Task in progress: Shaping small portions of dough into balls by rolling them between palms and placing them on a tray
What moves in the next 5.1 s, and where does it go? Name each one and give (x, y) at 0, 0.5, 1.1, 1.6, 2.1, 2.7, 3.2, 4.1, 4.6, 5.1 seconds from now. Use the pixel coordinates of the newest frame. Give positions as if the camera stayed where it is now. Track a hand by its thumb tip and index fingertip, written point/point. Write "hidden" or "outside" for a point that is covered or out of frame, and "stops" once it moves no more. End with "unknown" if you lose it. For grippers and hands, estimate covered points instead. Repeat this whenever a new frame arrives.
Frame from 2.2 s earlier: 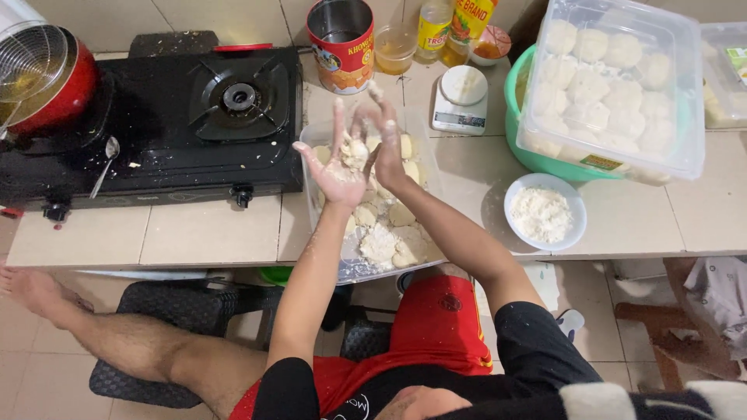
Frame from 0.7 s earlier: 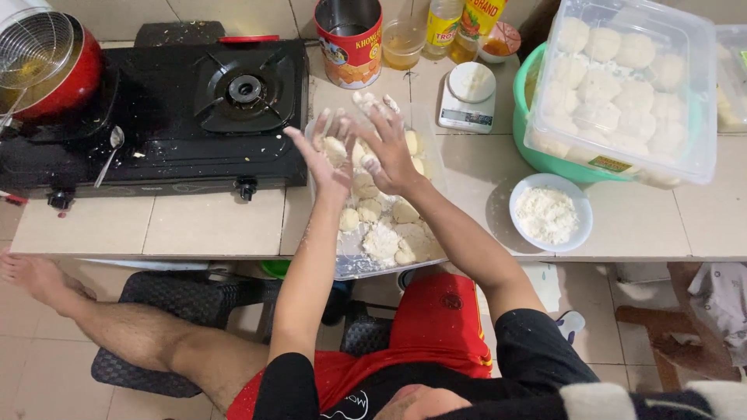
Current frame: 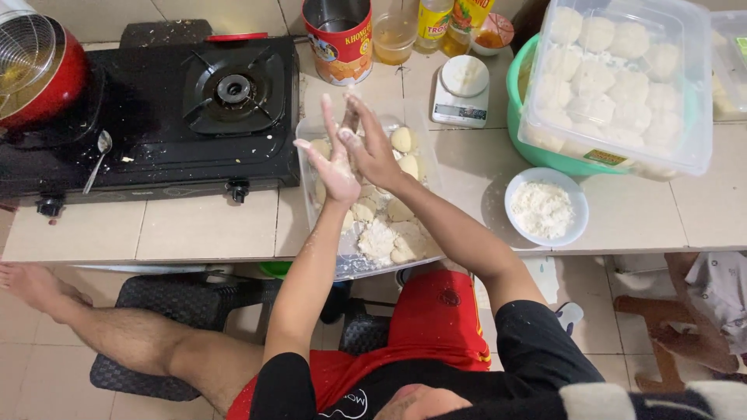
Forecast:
small ball of dough: (346, 150) (343, 149) (356, 154) (370, 166) (369, 157) (368, 145) (371, 133) (363, 149) (364, 150) (373, 154)
left hand: (294, 146)/(329, 96) (275, 145)/(299, 100) (297, 141)/(330, 103) (327, 133)/(373, 111) (302, 143)/(341, 118) (321, 137)/(362, 105) (369, 133)/(373, 121) (380, 142)/(379, 132) (382, 146)/(381, 129) (380, 140)/(385, 137)
right hand: (344, 132)/(347, 96) (359, 129)/(347, 106) (372, 135)/(357, 98) (396, 119)/(390, 84) (356, 144)/(352, 103) (384, 109)/(387, 80) (388, 109)/(373, 83) (404, 100)/(401, 68) (405, 100)/(411, 71) (419, 97)/(425, 71)

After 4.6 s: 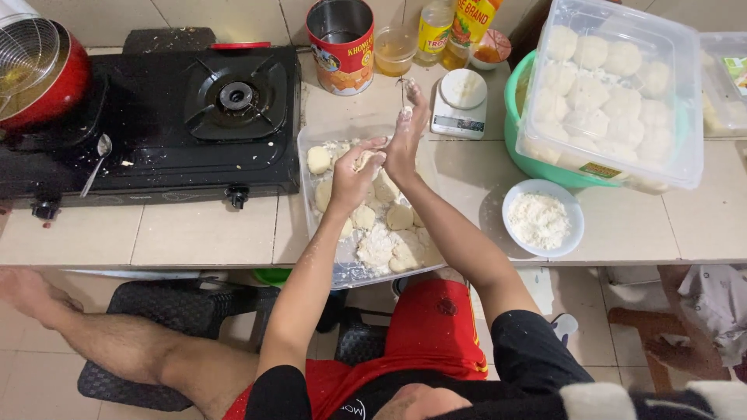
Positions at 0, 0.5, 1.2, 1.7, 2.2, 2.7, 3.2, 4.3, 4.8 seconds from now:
small ball of dough: (365, 160) (374, 164) (358, 155) (346, 150) (342, 156) (355, 157) (356, 147) (340, 150) (338, 156)
left hand: (383, 156)/(382, 139) (381, 150)/(386, 147) (364, 142)/(377, 127) (337, 148)/(309, 129) (324, 136)/(308, 118) (336, 132)/(305, 111) (338, 134)/(302, 113) (318, 136)/(332, 126) (325, 138)/(330, 126)
right hand: (407, 112)/(413, 84) (420, 109)/(427, 85) (374, 135)/(375, 101) (367, 141)/(342, 125) (342, 165)/(336, 145) (349, 165)/(343, 154) (364, 135)/(348, 131) (341, 159)/(338, 146) (346, 153)/(349, 117)

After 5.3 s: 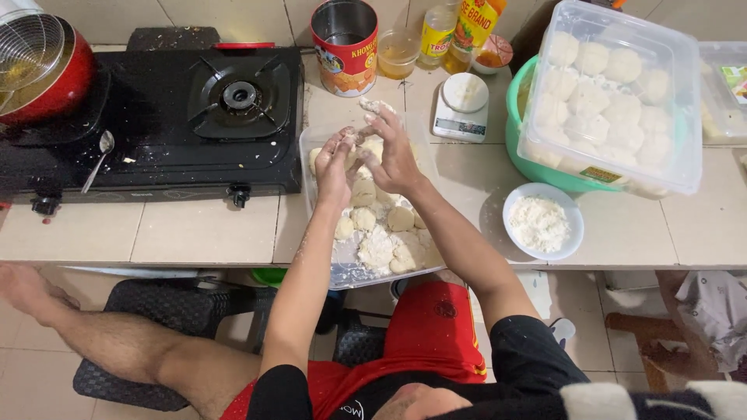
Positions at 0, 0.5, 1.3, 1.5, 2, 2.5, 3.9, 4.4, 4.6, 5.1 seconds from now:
small ball of dough: (351, 152) (352, 154) (347, 151) (358, 147) (356, 148) (344, 141) (349, 140) (353, 136) (351, 132) (344, 142)
left hand: (351, 140)/(349, 131) (347, 144)/(339, 118) (339, 142)/(319, 121) (353, 138)/(321, 123) (316, 136)/(339, 128) (341, 136)/(340, 124) (344, 139)/(338, 126) (317, 136)/(345, 120) (336, 134)/(343, 117) (344, 134)/(334, 129)
right hand: (364, 151)/(367, 120) (363, 151)/(355, 111) (353, 165)/(345, 136) (355, 160)/(353, 137) (363, 155)/(360, 134) (351, 162)/(350, 121) (362, 136)/(360, 115) (359, 141)/(363, 117) (357, 134)/(370, 125) (345, 158)/(345, 122)

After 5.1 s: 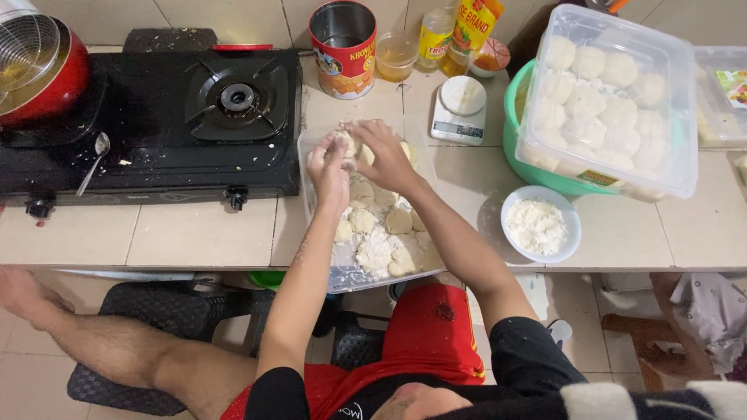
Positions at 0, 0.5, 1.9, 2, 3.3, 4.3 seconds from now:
left hand: (343, 137)/(333, 131) (327, 136)/(330, 124) (336, 146)/(334, 123) (334, 145)/(332, 122) (330, 138)/(336, 125) (304, 140)/(343, 119)
right hand: (344, 161)/(345, 125) (352, 146)/(349, 128) (346, 161)/(357, 110) (349, 156)/(351, 118) (356, 143)/(363, 106) (348, 149)/(365, 104)

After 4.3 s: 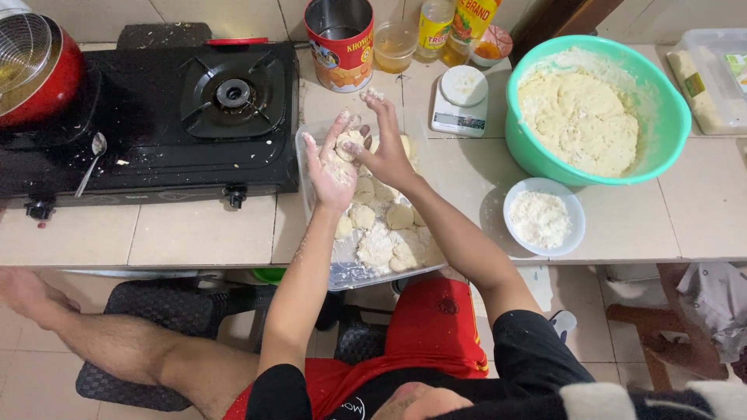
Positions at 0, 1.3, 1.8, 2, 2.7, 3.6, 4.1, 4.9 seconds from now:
left hand: (301, 136)/(341, 113) (316, 126)/(333, 117) (313, 133)/(329, 126) (336, 133)/(337, 127) (332, 137)/(333, 128) (338, 133)/(333, 128) (325, 131)/(338, 124) (341, 135)/(339, 130)
right hand: (346, 144)/(362, 97) (340, 171)/(335, 125) (344, 157)/(343, 132) (344, 163)/(344, 117) (347, 146)/(346, 113) (344, 152)/(346, 115) (346, 156)/(341, 124) (346, 153)/(342, 131)

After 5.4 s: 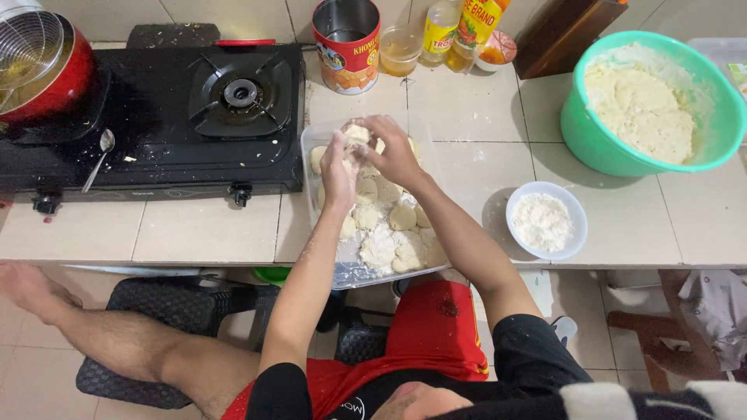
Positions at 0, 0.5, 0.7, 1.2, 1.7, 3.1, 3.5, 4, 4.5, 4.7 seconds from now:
small ball of dough: (356, 136) (341, 152) (342, 151) (346, 141) (338, 145) (345, 147) (368, 148) (357, 148) (344, 141) (342, 141)
left hand: (339, 131)/(347, 122) (315, 139)/(336, 134) (332, 136)/(339, 129) (329, 132)/(338, 119) (312, 134)/(334, 120) (339, 135)/(321, 132) (365, 143)/(334, 125) (334, 132)/(345, 130) (311, 136)/(335, 125) (306, 137)/(332, 125)
right hand: (355, 145)/(353, 119) (354, 147)/(347, 121) (358, 143)/(353, 122) (362, 138)/(355, 120) (349, 161)/(345, 137) (347, 156)/(349, 115) (360, 157)/(354, 138) (356, 146)/(355, 132) stops

